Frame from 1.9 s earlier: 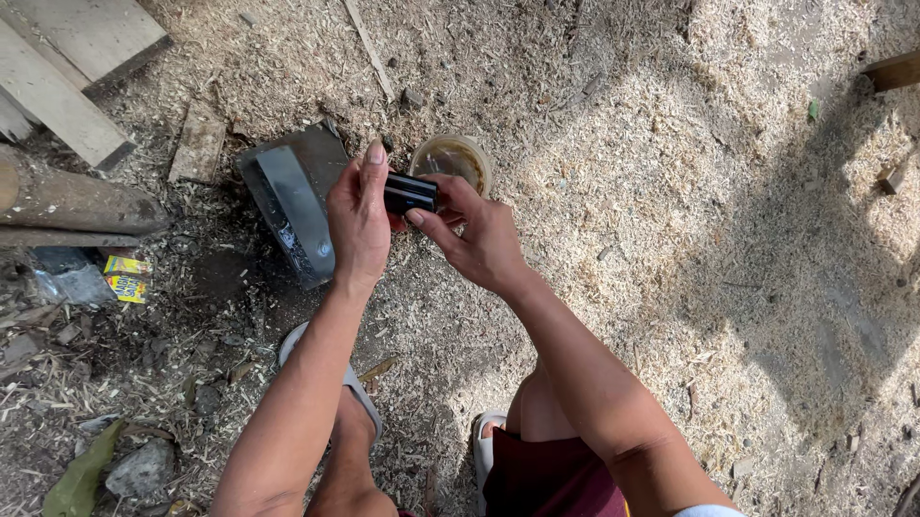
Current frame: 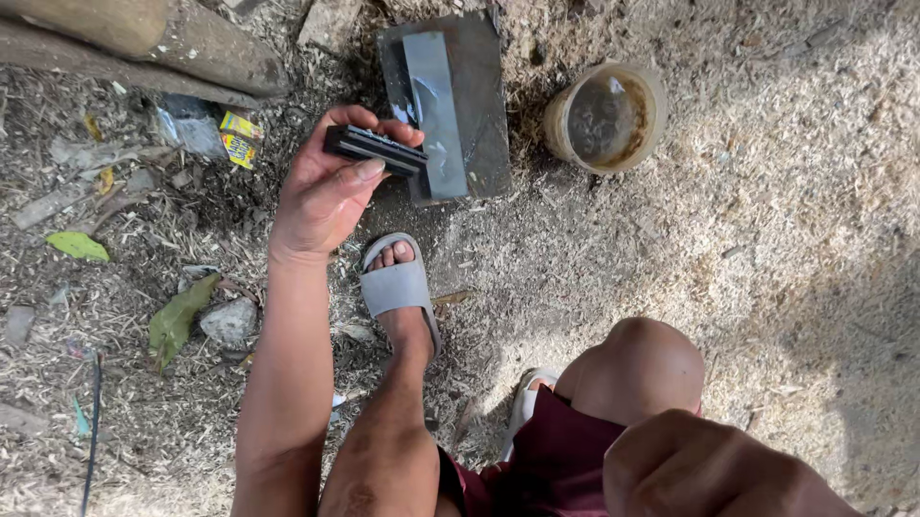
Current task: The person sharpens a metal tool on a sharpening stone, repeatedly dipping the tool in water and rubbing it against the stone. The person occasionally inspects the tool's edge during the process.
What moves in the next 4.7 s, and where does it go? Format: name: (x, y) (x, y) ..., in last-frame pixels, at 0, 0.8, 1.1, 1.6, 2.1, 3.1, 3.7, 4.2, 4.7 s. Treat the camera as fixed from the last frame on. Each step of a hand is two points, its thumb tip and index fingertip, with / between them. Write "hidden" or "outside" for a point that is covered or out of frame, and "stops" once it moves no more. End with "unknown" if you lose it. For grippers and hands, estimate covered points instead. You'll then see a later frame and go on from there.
black metal blade holder: (375, 151) (417, 164) (432, 169) (424, 97) (438, 150) (423, 98) (427, 92) (423, 156) (435, 141)
left hand: (373, 165)/(369, 117) (415, 184)/(427, 146) (437, 203)/(424, 161) (421, 144)/(414, 111) (435, 157)/(414, 123) (430, 144)/(410, 118) (425, 137)/(414, 92) (419, 140)/(412, 98) (432, 155)/(424, 113)
right hand: outside (461, 203)/(471, 151) (469, 204)/(466, 172) (456, 148)/(450, 118) (449, 145)/(450, 106) (447, 129)/(442, 96) (446, 120)/(441, 83) (438, 139)/(438, 91) (447, 148)/(448, 106)

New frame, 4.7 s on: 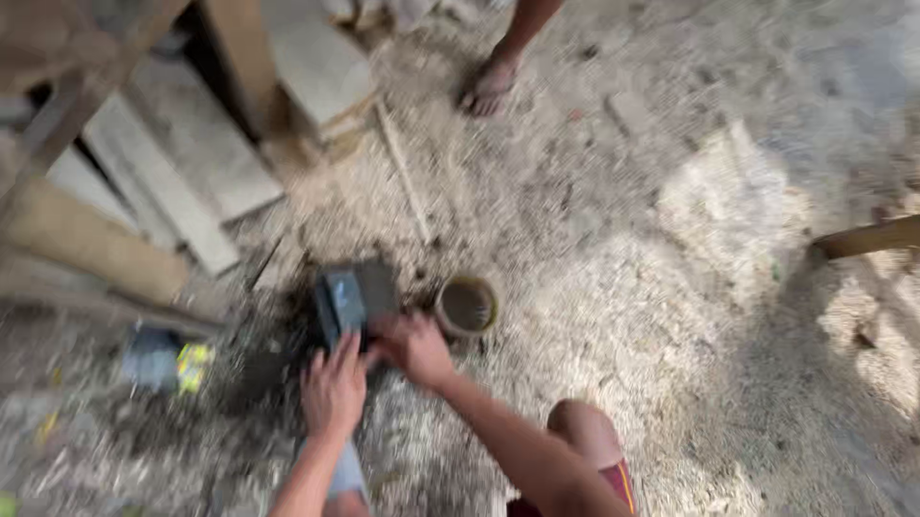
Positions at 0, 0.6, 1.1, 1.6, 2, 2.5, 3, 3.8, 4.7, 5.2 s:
black metal blade holder: (364, 342) (371, 325) (372, 355) (367, 339) (365, 342) (342, 301) (342, 303) (345, 298) (356, 318) (386, 380)
left hand: (362, 353)/(353, 325) (370, 355)/(355, 333) (366, 353)/(354, 326) (363, 347)/(353, 319) (355, 340)/(344, 321) (345, 327)/(334, 304) (341, 339)/(332, 322) (360, 335)/(347, 314) (359, 355)/(350, 326) (373, 371)/(362, 343)
right hand: (374, 344)/(371, 316) (376, 349)/(377, 323) (373, 346)/(371, 319) (375, 338)/(369, 316) (350, 347)/(351, 322) (347, 324)/(345, 300) (347, 333)/(349, 313) (357, 333)/(356, 310) (368, 342)/(363, 318) (384, 335)/(378, 308)

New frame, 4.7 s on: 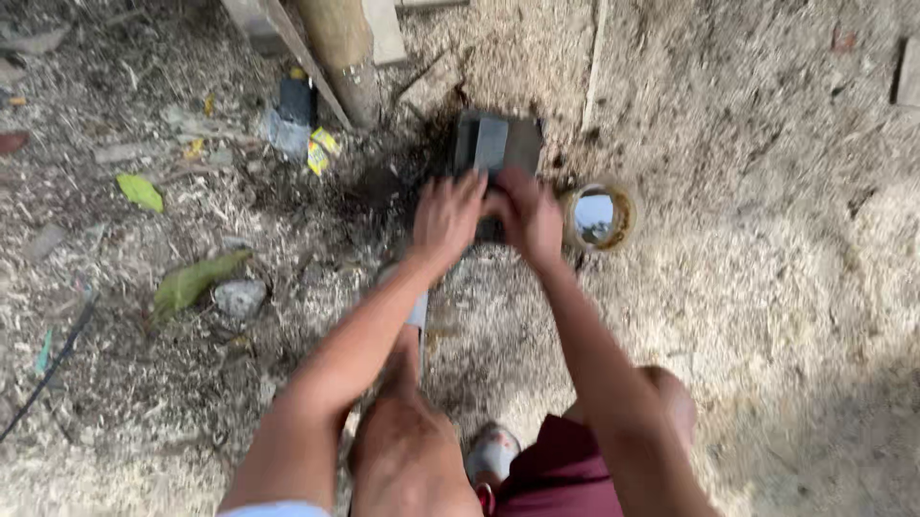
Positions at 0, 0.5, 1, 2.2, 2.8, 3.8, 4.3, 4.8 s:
black metal blade holder: (492, 182) (488, 254) (488, 244) (487, 268) (506, 151) (495, 235) (497, 239) (496, 188)
left hand: (476, 219)/(480, 188) (482, 240)/(483, 210) (476, 246)/(479, 219) (475, 251)/(477, 220) (493, 195)/(490, 166) (488, 238)/(489, 208) (485, 242)/(490, 211) (483, 218)/(485, 190)
right hand: (494, 211)/(501, 185) (504, 212)/(510, 184) (493, 239)/(501, 210) (494, 242)/(497, 215) (504, 196)/(512, 172) (498, 238)/(506, 210) (502, 228)/(507, 202) (494, 218)/(504, 195)

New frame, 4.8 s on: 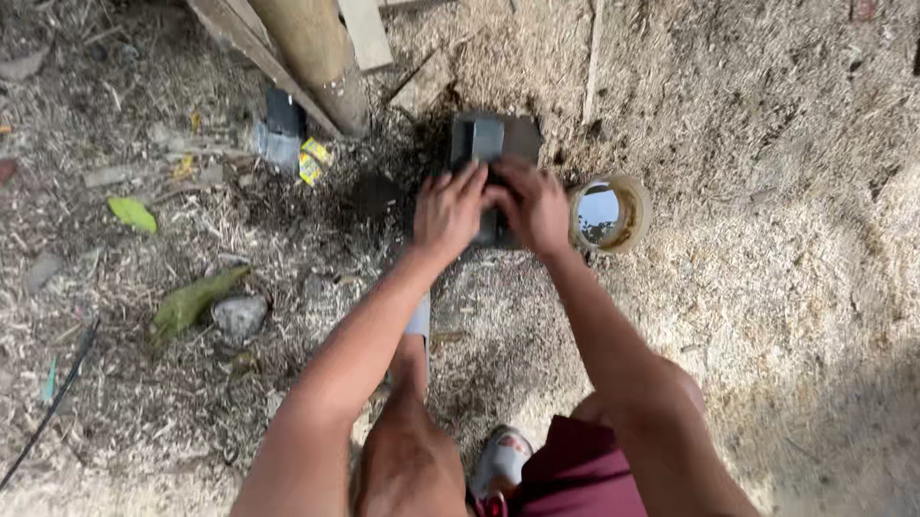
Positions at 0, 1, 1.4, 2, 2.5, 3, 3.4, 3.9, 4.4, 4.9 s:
black metal blade holder: (492, 175) (492, 185) (501, 159) (493, 193) (492, 153) (496, 131) (493, 138) (484, 191) (483, 260) (486, 212)
left hand: (480, 207)/(480, 177) (479, 212)/(480, 179) (486, 202)/(487, 166) (481, 204)/(482, 175) (476, 194)/(478, 163) (487, 180)/(483, 152) (481, 189)/(477, 159) (478, 221)/(474, 187) (470, 237)/(475, 203) (477, 224)/(478, 193)
right hand: (491, 207)/(500, 182) (492, 204)/(501, 178) (496, 198)/(506, 165) (491, 212)/(502, 182) (492, 188)/(504, 161) (496, 178)/(504, 151) (489, 185)/(500, 156) (485, 209)/(494, 176) (484, 240)/(489, 209) (490, 221)/(494, 193)

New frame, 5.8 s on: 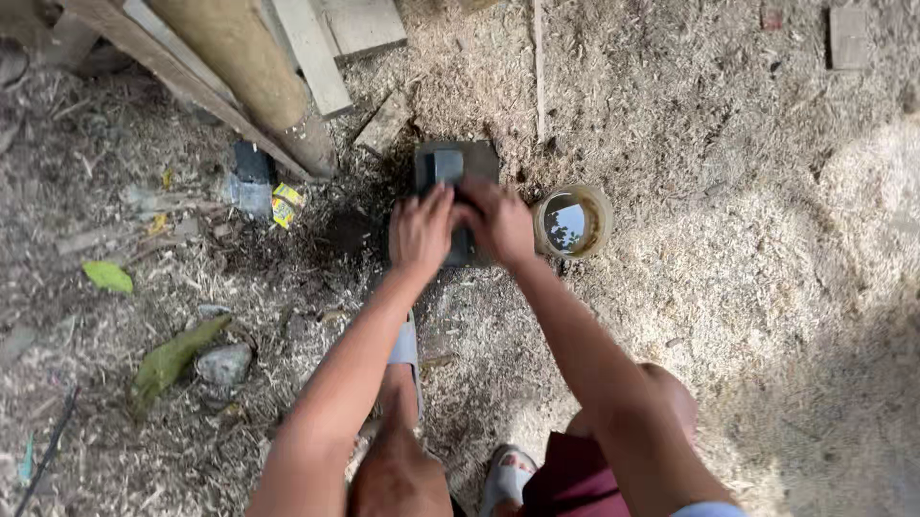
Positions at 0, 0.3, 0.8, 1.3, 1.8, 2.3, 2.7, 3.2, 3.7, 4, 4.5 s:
black metal blade holder: (459, 195) (460, 273) (453, 222) (455, 188) (454, 226) (457, 272) (458, 279) (456, 228) (456, 192) (461, 269) (454, 226)
left hand: (450, 233)/(447, 206) (451, 267)/(449, 238) (447, 248)/(443, 221) (446, 237)/(443, 211) (441, 259)/(442, 228) (448, 266)/(444, 238) (450, 269)/(446, 238) (448, 251)/(444, 222) (451, 239)/(448, 213) (453, 282)/(450, 253) (457, 252)/(450, 226)
right hand: (462, 227)/(470, 203) (459, 256)/(462, 229) (460, 242)/(463, 218) (457, 232)/(459, 208) (458, 250)/(459, 222) (454, 259)/(458, 230) (459, 260)/(463, 232) (456, 244)/(464, 219) (461, 237)/(474, 218) (463, 275)/(468, 251) (705, 450)/(723, 480)

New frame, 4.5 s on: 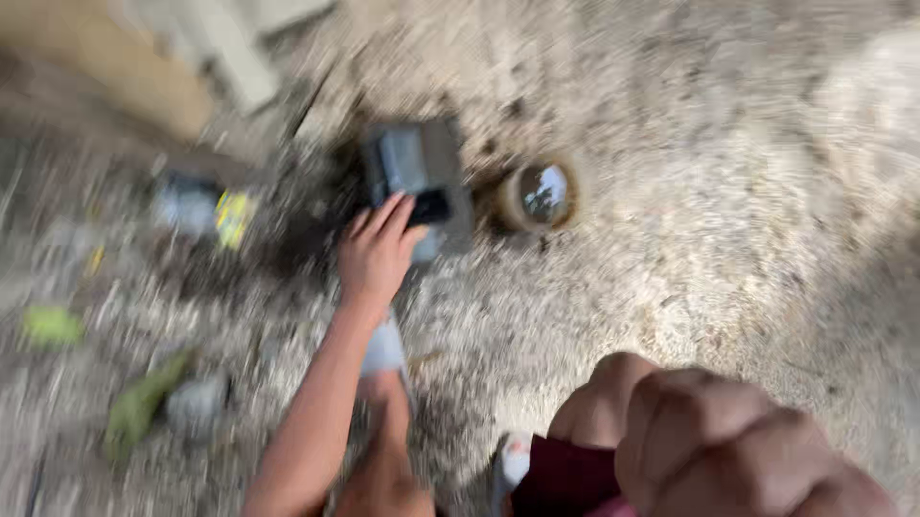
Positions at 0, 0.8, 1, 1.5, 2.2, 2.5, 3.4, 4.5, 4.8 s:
black metal blade holder: (417, 210) (415, 221) (409, 225) (414, 221) (414, 233) (410, 232) (403, 234) (414, 232) (413, 260)
left hand: (425, 238)/(412, 211) (415, 243)/(403, 215) (413, 244)/(398, 215) (416, 243)/(400, 215) (412, 255)/(396, 223) (420, 244)/(398, 216) (427, 242)/(399, 218) (427, 242)/(403, 218) (422, 232)/(394, 206)
right hand: (697, 482)/(720, 498) outside outside (805, 432)/(756, 463) (441, 253)/(436, 224) (435, 248)/(429, 219) (551, 185)/(537, 185) (433, 238)/(420, 215) (427, 242)/(405, 213)

